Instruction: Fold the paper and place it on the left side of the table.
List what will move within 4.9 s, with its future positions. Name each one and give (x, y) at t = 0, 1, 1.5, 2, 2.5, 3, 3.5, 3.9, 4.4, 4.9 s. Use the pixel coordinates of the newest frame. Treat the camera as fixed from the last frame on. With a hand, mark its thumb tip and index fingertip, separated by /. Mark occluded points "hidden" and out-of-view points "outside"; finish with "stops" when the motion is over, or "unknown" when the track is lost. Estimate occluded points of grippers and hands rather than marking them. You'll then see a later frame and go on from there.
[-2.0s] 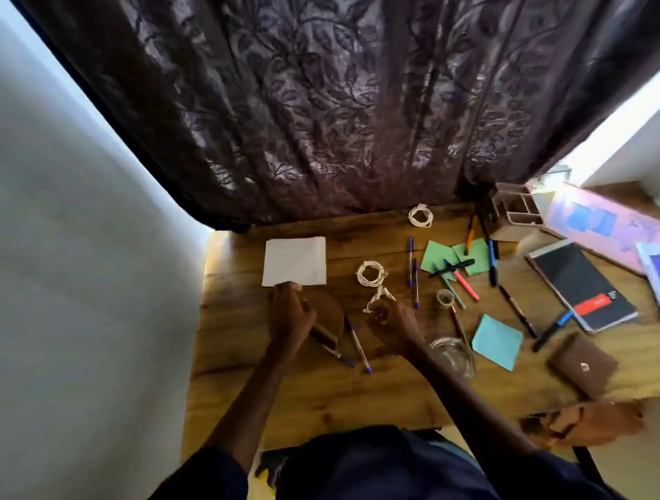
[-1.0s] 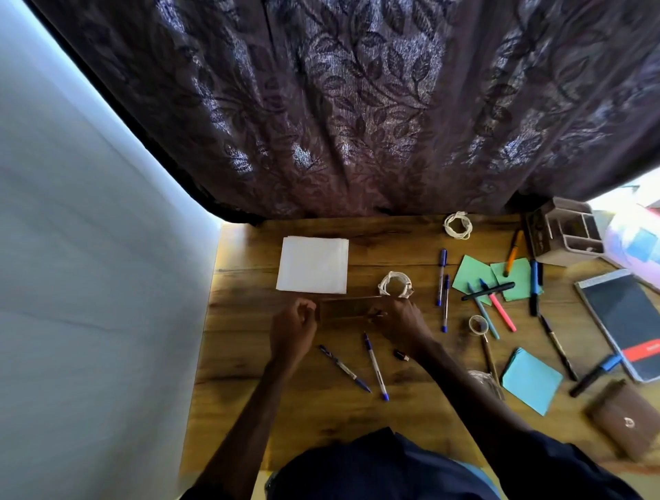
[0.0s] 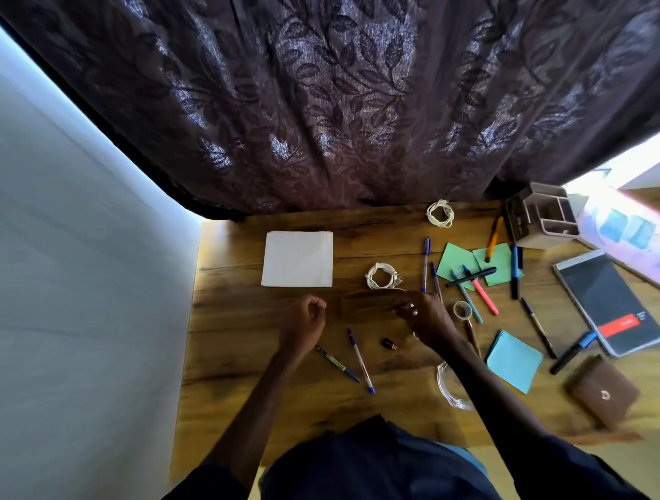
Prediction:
white paper napkins: (298, 259) (302, 255) (303, 250) (320, 243) (320, 249) (321, 252) (340, 250) (386, 275) (404, 263) (404, 269)
left hand: (323, 303)/(322, 301) (298, 264)/(261, 250) (304, 259)/(283, 258) (307, 254)/(293, 240) (305, 250)/(291, 236) (293, 244)/(289, 241) (310, 231)/(308, 227) (348, 282)/(347, 282) (396, 279)/(392, 285) (387, 270)/(392, 286)
right hand: (396, 314)/(391, 306) (336, 262)/(335, 266) (348, 268)/(346, 266) (340, 245)/(347, 237) (338, 256)/(349, 237) (345, 246)/(348, 236) (365, 231)/(366, 231) (423, 256)/(428, 270) (394, 293)/(400, 286) (398, 310)/(400, 288)

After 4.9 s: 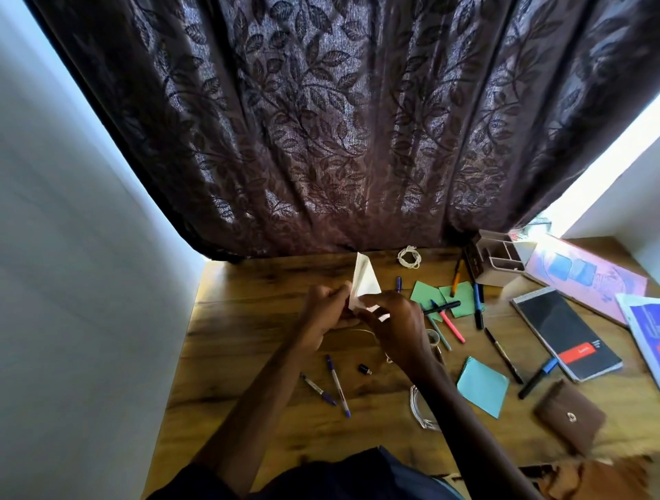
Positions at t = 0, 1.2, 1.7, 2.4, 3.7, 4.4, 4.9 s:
white paper napkins: (364, 282) (356, 307) (346, 326) (350, 329) (273, 282) (210, 300) (208, 295)
brown wooden napkin holder: (351, 333) (351, 333) (351, 333) (350, 343) (288, 280) (225, 302) (223, 301)
left hand: (349, 282)/(354, 296) (349, 292)/(346, 290) (335, 336)/(327, 305) (334, 343)/(331, 310) (279, 292)/(260, 284) (219, 313)/(193, 313) (233, 317)/(199, 304)
right hand: (359, 316)/(361, 298) (360, 293)/(358, 287) (356, 316)/(354, 306) (357, 340)/(355, 304) (275, 279)/(282, 296) (270, 297)/(273, 307) (273, 295)/(278, 302)

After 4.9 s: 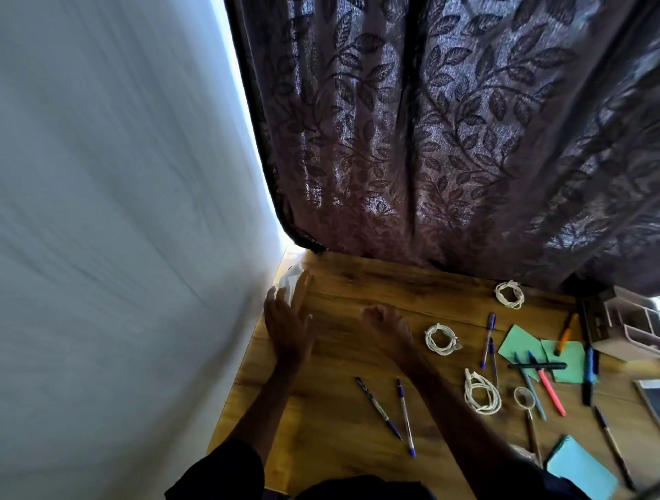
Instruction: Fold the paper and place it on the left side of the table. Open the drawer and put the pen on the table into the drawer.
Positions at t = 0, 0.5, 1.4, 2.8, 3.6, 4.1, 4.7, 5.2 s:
left hand: (314, 315)/(284, 293) (361, 329)/(344, 299) (559, 457)/(559, 446) (559, 449)/(560, 439) outside outside outside outside
right hand: (365, 307)/(365, 313) (401, 327)/(398, 334) (600, 478)/outside (597, 484)/(599, 488) outside outside outside outside

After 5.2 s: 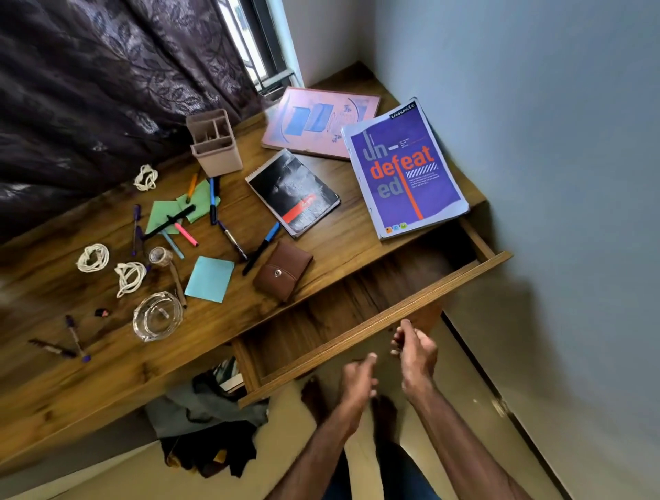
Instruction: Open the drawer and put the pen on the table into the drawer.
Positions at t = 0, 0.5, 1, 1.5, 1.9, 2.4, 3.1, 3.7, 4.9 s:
wooden desk drawer: (363, 307) (369, 307) (388, 340) (389, 363) (412, 379) (400, 355) stops
left hand: (368, 356)/(376, 362) (337, 351)/(332, 353) (362, 469)/(366, 466) outside outside (193, 411)/(207, 404) (78, 321)/(92, 311) (87, 293)/(95, 284) (57, 296)/(65, 292)
right hand: (405, 324)/(395, 333) (352, 343)/(369, 346) (406, 446)/(413, 446) outside outside (236, 403)/(242, 394) (116, 309)/(122, 302) (139, 279)/(142, 275) (124, 285)/(121, 285)

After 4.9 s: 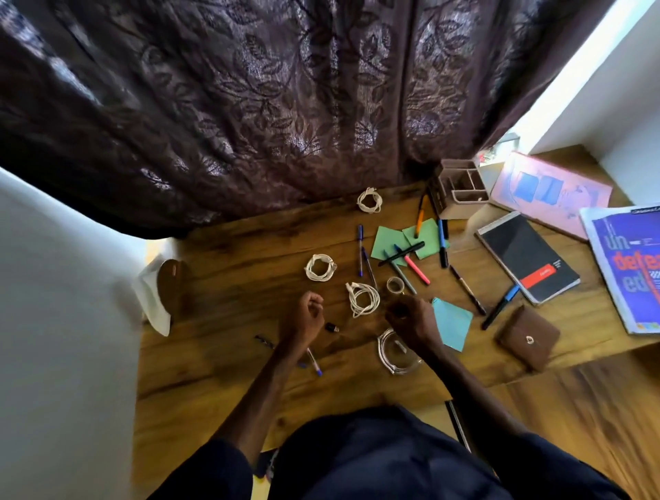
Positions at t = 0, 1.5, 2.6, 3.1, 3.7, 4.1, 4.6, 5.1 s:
small black pen drive: (332, 328) (453, 345) (496, 420) (492, 418) (490, 417) stops
clear glass ashtray: (399, 350) (399, 350) (399, 350) (399, 350) (399, 350) (400, 348) (375, 339) (297, 320)
left hand: (319, 307)/(323, 304) (458, 340)/(449, 337) (498, 410)/(498, 407) (495, 410)/(494, 406) (459, 370)/(458, 367) (378, 353)/(367, 346) (364, 343)/(353, 344) (281, 323)/(274, 325)
right hand: (391, 315)/(387, 314) (455, 351)/(461, 346) (507, 427)/(503, 428) (501, 423)/(501, 419) (471, 370)/(476, 369) (420, 357)/(435, 376) (395, 341)/(402, 359) (324, 320)/(332, 335)

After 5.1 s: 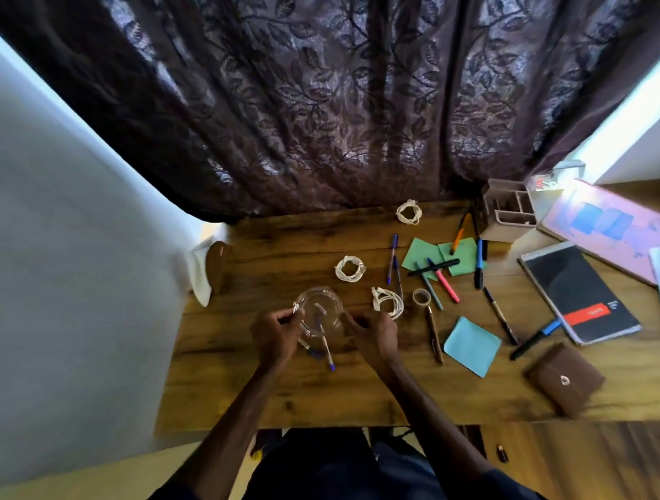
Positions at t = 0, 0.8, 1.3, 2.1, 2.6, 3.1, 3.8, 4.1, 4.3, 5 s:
clear glass ashtray: (319, 311) (215, 330) (214, 329) stops
left hand: (303, 310)/(297, 311) (194, 334)/(191, 337) (187, 332)/(187, 338) (307, 285)/(308, 276) (400, 326)/(403, 318) (421, 341)/(421, 338) (467, 328)/(450, 331) (482, 319)/(465, 324) (480, 319)/(464, 324) (465, 309)/(456, 313)
right hand: (342, 314)/(348, 331) (264, 317)/(262, 324) (259, 317)/(255, 322) (357, 299)/(351, 300) (444, 362)/(436, 360) (460, 371)/(453, 372) (498, 357)/(496, 359) (513, 356)/(512, 356) (504, 353)/(503, 352) (494, 348)/(494, 348)

